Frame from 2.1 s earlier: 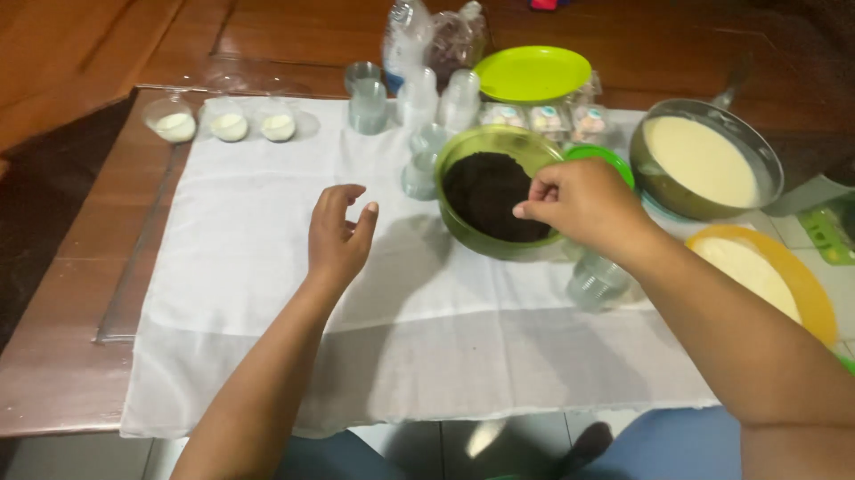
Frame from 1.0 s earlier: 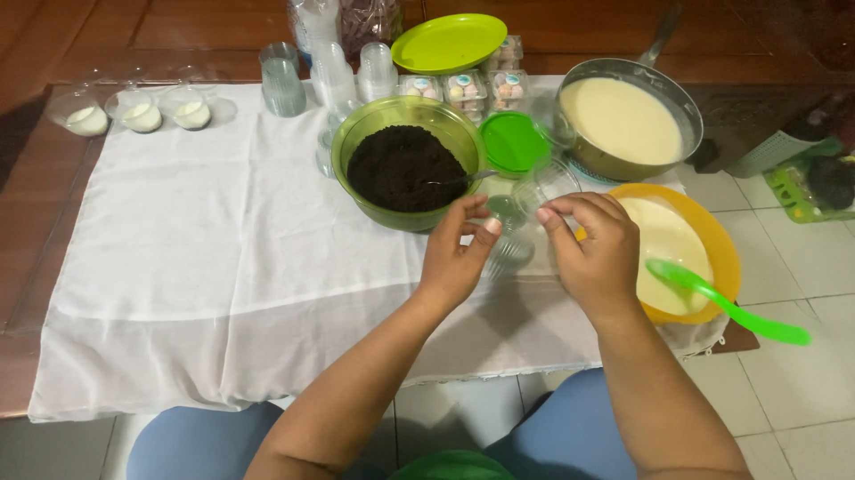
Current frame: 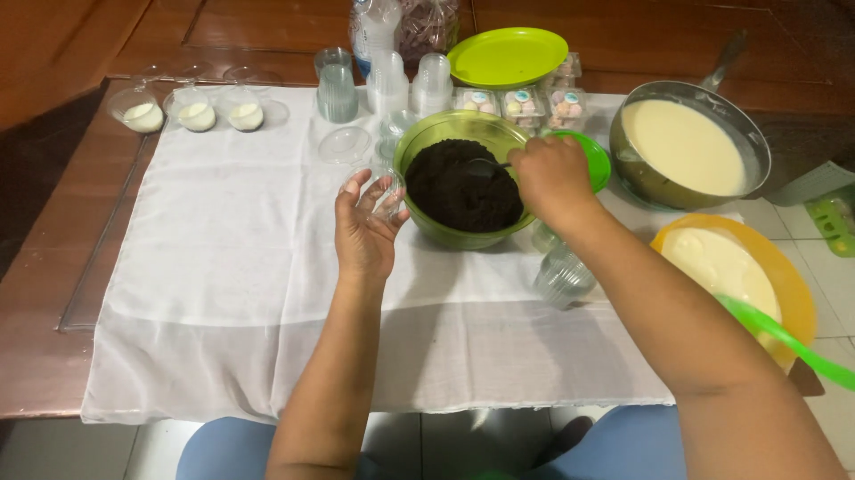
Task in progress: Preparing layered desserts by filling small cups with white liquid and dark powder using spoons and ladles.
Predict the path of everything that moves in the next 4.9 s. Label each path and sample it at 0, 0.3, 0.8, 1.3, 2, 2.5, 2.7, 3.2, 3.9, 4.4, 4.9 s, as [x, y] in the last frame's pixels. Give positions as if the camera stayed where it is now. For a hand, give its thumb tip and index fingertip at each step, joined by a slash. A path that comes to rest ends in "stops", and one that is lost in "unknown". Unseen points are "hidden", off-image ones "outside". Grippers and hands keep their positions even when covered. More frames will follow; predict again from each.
clear plastic cup with hinged lid: [379, 195] [381, 197] [394, 193] [460, 155] [479, 171] [468, 171] [466, 169] [477, 216] [468, 199] [443, 192] [437, 194]
metal spoon: [506, 165] [507, 179] [513, 180] [531, 130] [524, 158] [514, 167] [509, 171] [518, 173] [507, 174] [494, 197] [481, 205]
left hand: [351, 184]/[364, 171] [354, 188]/[369, 175] [366, 178]/[377, 165] [421, 126]/[452, 126] [441, 140]/[479, 140] [421, 161]/[454, 138] [414, 166]/[442, 138] [463, 167]/[492, 187] [453, 162]/[487, 188] [391, 210]/[417, 170] [387, 220]/[404, 176]
right hand: [527, 167]/[522, 164] [513, 185]/[515, 182] [525, 185]/[528, 184] [557, 131]/[563, 122] [539, 156]/[542, 153] [536, 167]/[540, 169] [531, 169]/[535, 173] [534, 160]/[532, 156] [526, 172]/[522, 170] [513, 202]/[526, 203] [518, 216]/[516, 215]

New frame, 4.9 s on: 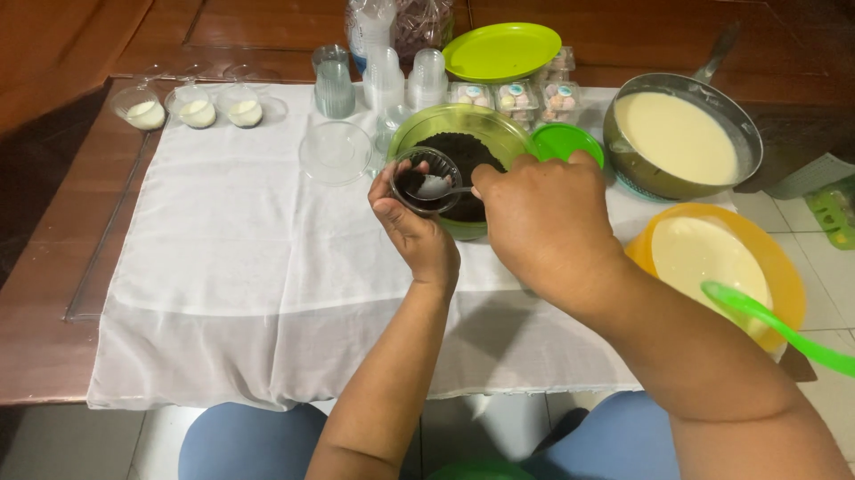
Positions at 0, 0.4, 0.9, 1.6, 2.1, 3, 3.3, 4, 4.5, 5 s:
clear plastic cup with hinged lid: [426, 181] [424, 164] [391, 165] [470, 171] [629, 202] [637, 220] [632, 220] [638, 225] [700, 228] [704, 227]
metal spoon: [468, 189] [479, 163] [519, 171] [526, 185] stops
green plastic ladle: [779, 327] [779, 327] [779, 327] [779, 327] [796, 322] [743, 288] [761, 290] [825, 286] outside outside
left hand: [378, 206]/[395, 165] [362, 168]/[396, 139] [343, 144]/[387, 142] [429, 139]/[472, 147] [599, 157]/[640, 173] [617, 176]/[647, 197] [613, 177]/[641, 198] [623, 189]/[643, 203] [694, 189]/[700, 199] [690, 187]/[711, 196]
right hand: [503, 199]/[502, 198] [502, 164]/[512, 165] [535, 171]/[530, 174] [624, 216]/[625, 204] [825, 342]/[813, 347] [733, 292]/[731, 295] [755, 291]/[749, 291] [832, 298]/[815, 301] outside outside

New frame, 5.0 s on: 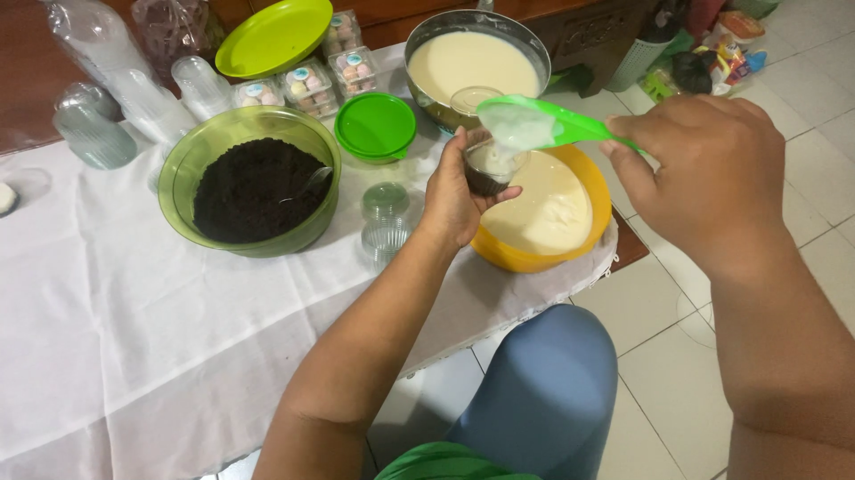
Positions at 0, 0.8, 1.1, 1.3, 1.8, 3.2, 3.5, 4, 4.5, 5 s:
clear plastic cup with hinged lid: [492, 164] [483, 170] [482, 178] [474, 176] [491, 182] [420, 187] [297, 205] [71, 248] [69, 199] [38, 202]
green plastic ladle: [588, 129] [560, 156] [562, 158] [557, 159] [577, 157] [587, 232] [587, 232] [587, 232] hidden hidden
left hand: [459, 131]/[491, 131] [449, 142]/[480, 139] [447, 152]/[474, 151] [440, 146]/[468, 136] [455, 150]/[487, 153] [377, 154]/[424, 156] [241, 175]/[294, 168] outside/[44, 246] outside/[24, 285] outside/[46, 286]
right hand: [611, 143]/[620, 131] [589, 178]/[591, 163] [592, 186]/[597, 171] [589, 186]/[594, 172] [596, 177]/[601, 162] [519, 202]/[518, 196] [321, 174]/[329, 182] [95, 213]/[105, 221] [80, 176]/[89, 181] [29, 227]/[46, 175]

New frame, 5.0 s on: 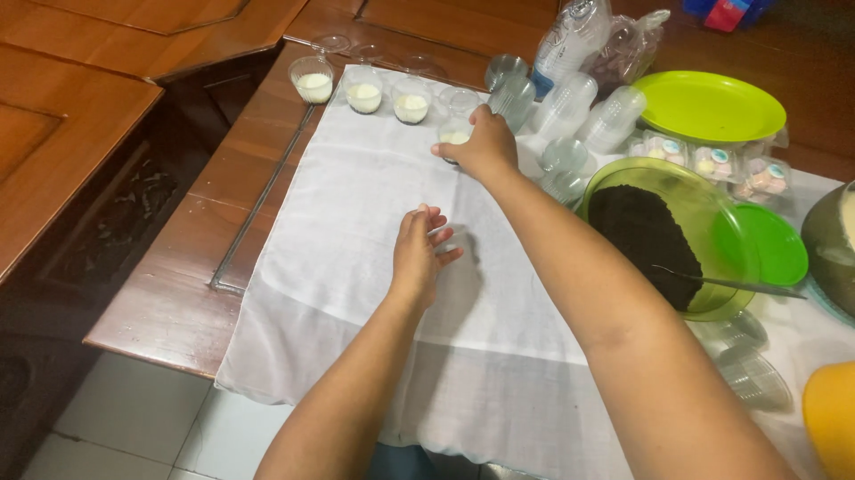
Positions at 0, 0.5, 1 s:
clear plastic cup with hinged lid: [456, 139] [459, 115] [461, 111]
right hand: [439, 153]/[475, 122] [442, 125]/[474, 100] [448, 119]/[479, 95]

